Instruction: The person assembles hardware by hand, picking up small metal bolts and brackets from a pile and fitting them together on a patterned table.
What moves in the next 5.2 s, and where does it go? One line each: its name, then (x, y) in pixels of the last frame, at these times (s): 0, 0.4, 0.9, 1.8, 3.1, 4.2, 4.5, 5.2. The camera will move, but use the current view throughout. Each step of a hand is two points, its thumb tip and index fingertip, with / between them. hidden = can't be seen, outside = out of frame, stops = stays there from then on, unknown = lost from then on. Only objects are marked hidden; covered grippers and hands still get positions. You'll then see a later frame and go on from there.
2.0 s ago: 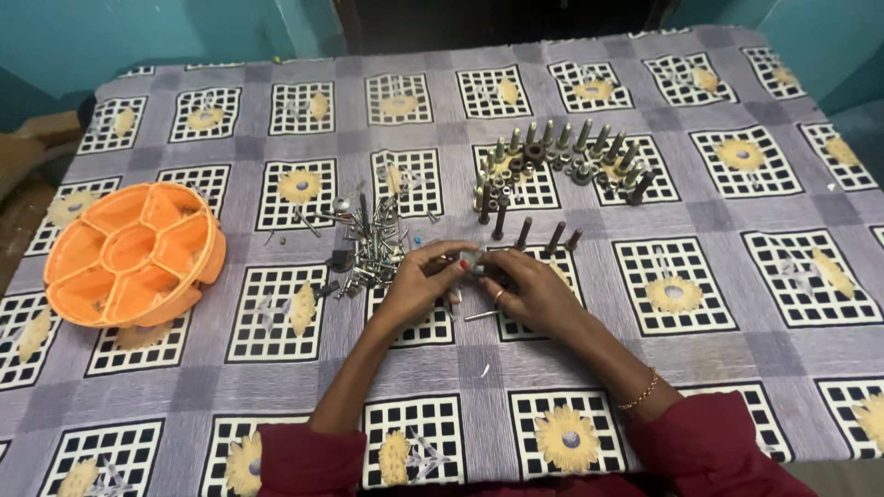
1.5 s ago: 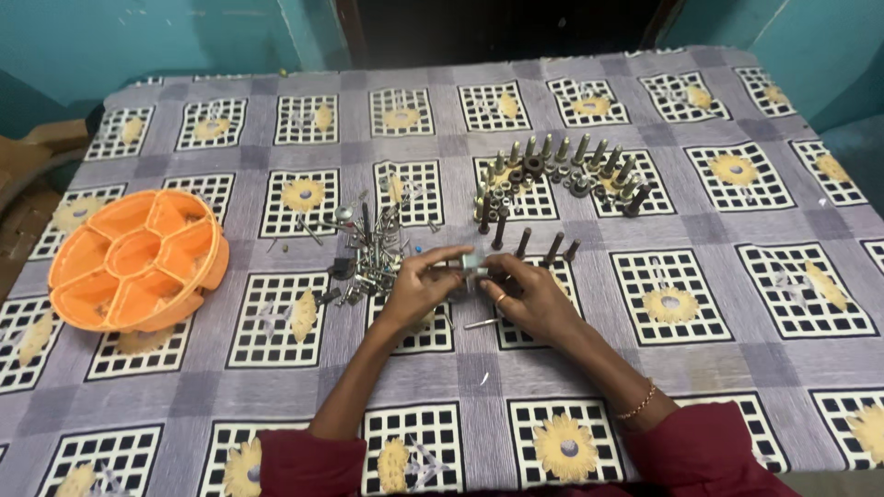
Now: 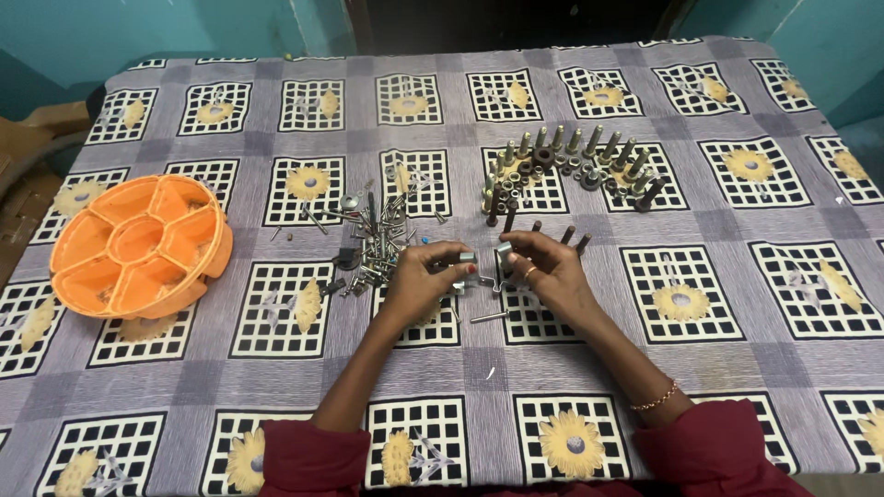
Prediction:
small silver angle bracket: (504, 248) (489, 258) (490, 267) (493, 262) hidden hidden hidden hidden
left hand: (469, 270)/(472, 255) (479, 274)/(480, 258) (480, 275)/(480, 258) (463, 261)/(467, 251) (474, 281)/(478, 270) (470, 288)/(477, 277) (469, 266)/(472, 256) (477, 269)/(479, 261)
right hand: (510, 262)/(499, 241) (501, 273)/(495, 247) (498, 277)/(492, 256) (501, 278)/(494, 257) (481, 305)/(472, 261) (484, 301)/(468, 262) (487, 289)/(490, 262) (490, 289)/(492, 296)

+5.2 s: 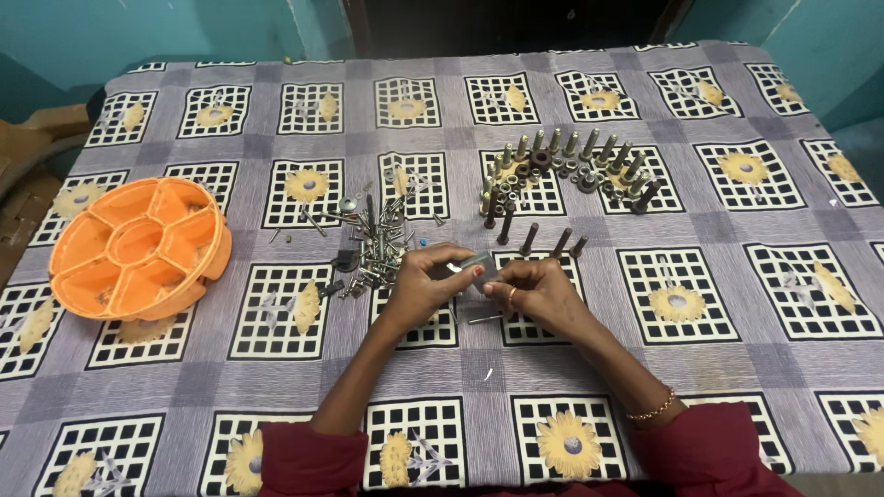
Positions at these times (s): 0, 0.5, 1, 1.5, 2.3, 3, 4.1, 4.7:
long thin silver bolt: (485, 319) (485, 319) (485, 319) (485, 319) (485, 319) (485, 319) (483, 272) (469, 282)
flat silver metal bracket: (472, 261) (479, 265) (472, 270) (472, 273) (472, 257) (482, 275) (483, 286) (480, 284)
left hand: (476, 271)/(478, 263) (475, 274)/(478, 262) (464, 265)/(467, 257) (463, 264)/(468, 252) (467, 271)/(472, 255) (482, 294)/(483, 268) (464, 289)/(470, 269) (472, 297)/(479, 273)
right hand: (489, 291)/(491, 298) (490, 288)/(487, 288) (498, 293)/(477, 263) (502, 293)/(481, 265) (490, 283)/(483, 267) (493, 286)/(490, 267) (494, 282)/(493, 278) (486, 294)/(480, 285)

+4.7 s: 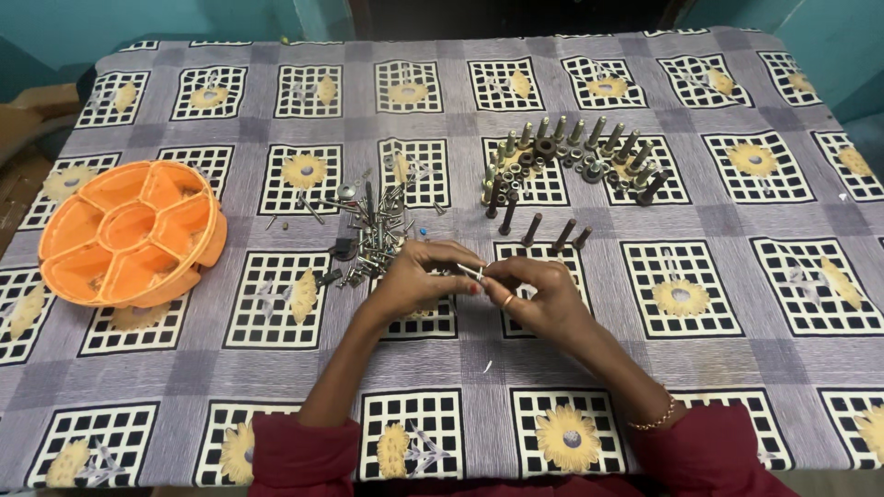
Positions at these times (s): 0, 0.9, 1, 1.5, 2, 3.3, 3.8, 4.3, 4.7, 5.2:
long thin silver bolt: (471, 272) (472, 256) (473, 257) (479, 260) hidden (477, 292) (473, 286) (472, 282) (474, 280) (475, 252)
flat silver metal bracket: (482, 275) (476, 273) (476, 275) (505, 289) hidden (508, 297) (504, 290) (500, 283) (510, 256) (509, 267)
left hand: (474, 287)/(481, 263) (469, 263)/(474, 253) (470, 263)/(476, 254) (473, 267)/(480, 257) (486, 285)/(488, 275) (485, 312)/(487, 293) (481, 293)/(484, 287) (478, 292)/(481, 284) (484, 291)/(483, 284) (478, 262)/(486, 258)
right hand: (488, 285)/(482, 276) (499, 275)/(492, 260) (497, 277)/(493, 259) (494, 311)/(496, 280) (507, 275)/(501, 259) (523, 302)/(506, 296) (499, 311)/(494, 293) (507, 301)/(495, 281) (517, 267)/(515, 250) (495, 288)/(491, 265)

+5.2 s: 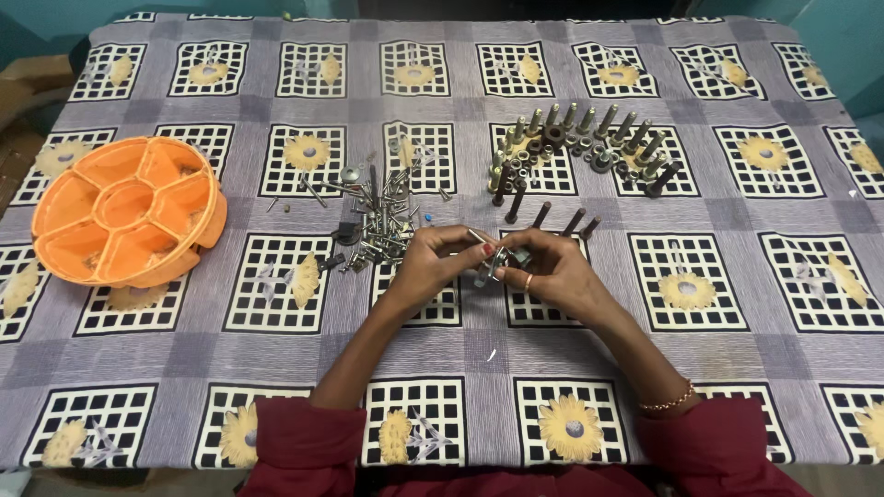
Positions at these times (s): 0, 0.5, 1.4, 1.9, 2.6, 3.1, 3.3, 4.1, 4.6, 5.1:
long thin silver bolt: (482, 240) (489, 239) (503, 227) (506, 250) (510, 264) (495, 285) (490, 293) (498, 258) (493, 257) (502, 255)
flat silver metal bracket: (515, 257) (524, 250) (536, 243) (522, 260) (530, 251) (520, 265) (529, 277) (518, 255) (536, 275) (554, 295)
small silver angle bracket: (479, 277) hidden hidden (479, 266) (458, 269) (457, 248) (457, 246) hidden hidden (475, 265)
left hand: (485, 250)/(492, 246) (489, 257)/(493, 234) (459, 235)/(461, 224) (490, 243)/(497, 234) (504, 269)/(502, 262) (516, 307)/(515, 288) (512, 310)/(511, 301) (492, 253)/(503, 247) (503, 275)/(511, 243) (502, 277)/(505, 259)
right hand: (501, 277)/(497, 254) (504, 262)/(507, 237) (516, 251)/(522, 224) (497, 270)/(499, 241) (520, 262)/(515, 245) (534, 275)/(523, 257) (547, 290)/(528, 273) (515, 278)/(512, 247) (520, 262)/(514, 249) (532, 262)/(531, 248)

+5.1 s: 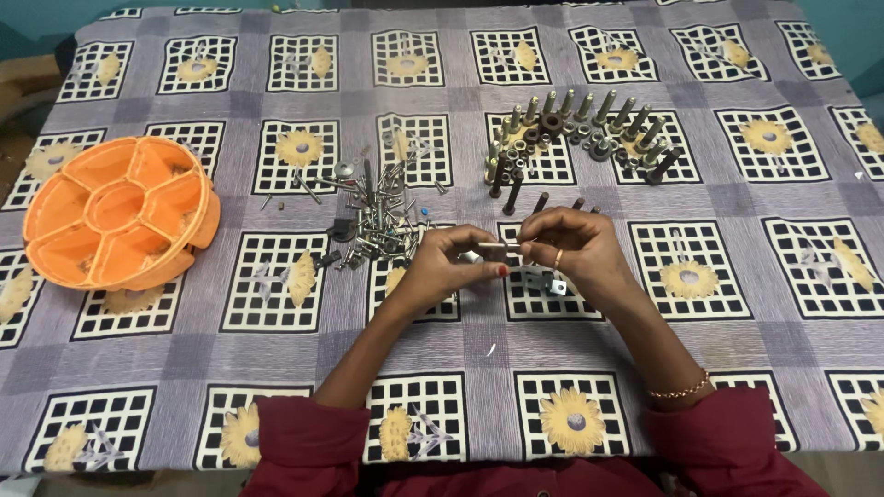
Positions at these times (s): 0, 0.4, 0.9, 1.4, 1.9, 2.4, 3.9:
long thin silver bolt: (497, 246) (536, 232) (492, 239) (494, 228) (492, 250) (498, 273) (490, 257)
flat silver metal bracket: (552, 284) (552, 284) (552, 284) (548, 283) (543, 282) (520, 268) (504, 271)
small silver angle bracket: (471, 257) (451, 245) (458, 246) (464, 248) (471, 250) hidden hidden
left hand: (498, 268)/(501, 250) (487, 254)/(487, 246) (484, 248)/(482, 243) (495, 253)/(497, 240) (495, 259)/(489, 248) (501, 279)/(498, 269) (493, 281)/(491, 272)
right hand: (528, 252)/(527, 238) (546, 236)/(546, 227) (511, 253)/(510, 249) (509, 255)/(505, 255) (540, 312)/(528, 270) (531, 277)/(524, 265) (521, 282)/(505, 269)

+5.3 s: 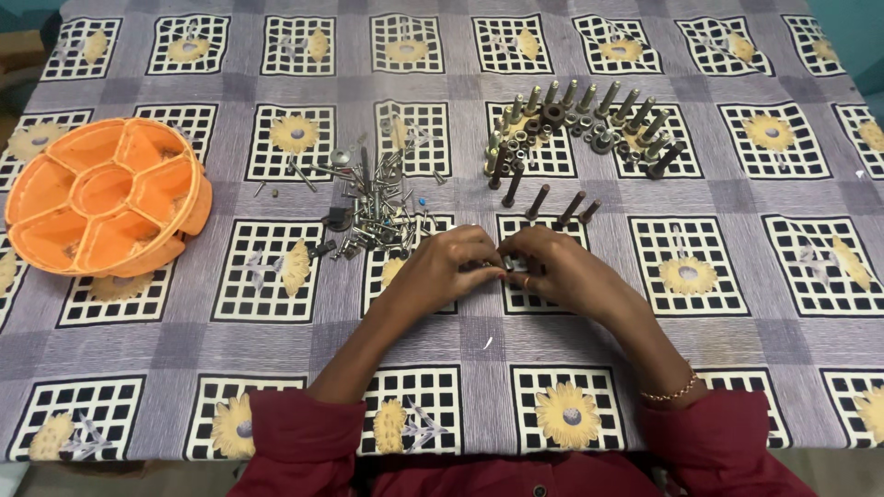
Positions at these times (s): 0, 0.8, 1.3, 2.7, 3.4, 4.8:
flat silver metal bracket: (512, 262) (489, 249) (476, 241) (503, 272) (489, 278) (494, 284)
small silver angle bracket: hidden hidden (459, 237) (487, 254) (486, 252) (508, 263)
left hand: (500, 276)/(497, 267) (494, 282)/(494, 275) (487, 294)/(487, 283) (475, 280)/(477, 267) (464, 270)/(475, 258) (451, 261)/(487, 263)
right hand: (505, 280)/(498, 257) (487, 244)/(470, 240) (486, 261)/(471, 235) (507, 289)/(495, 266) (487, 297)/(486, 274) (522, 257)/(520, 258)

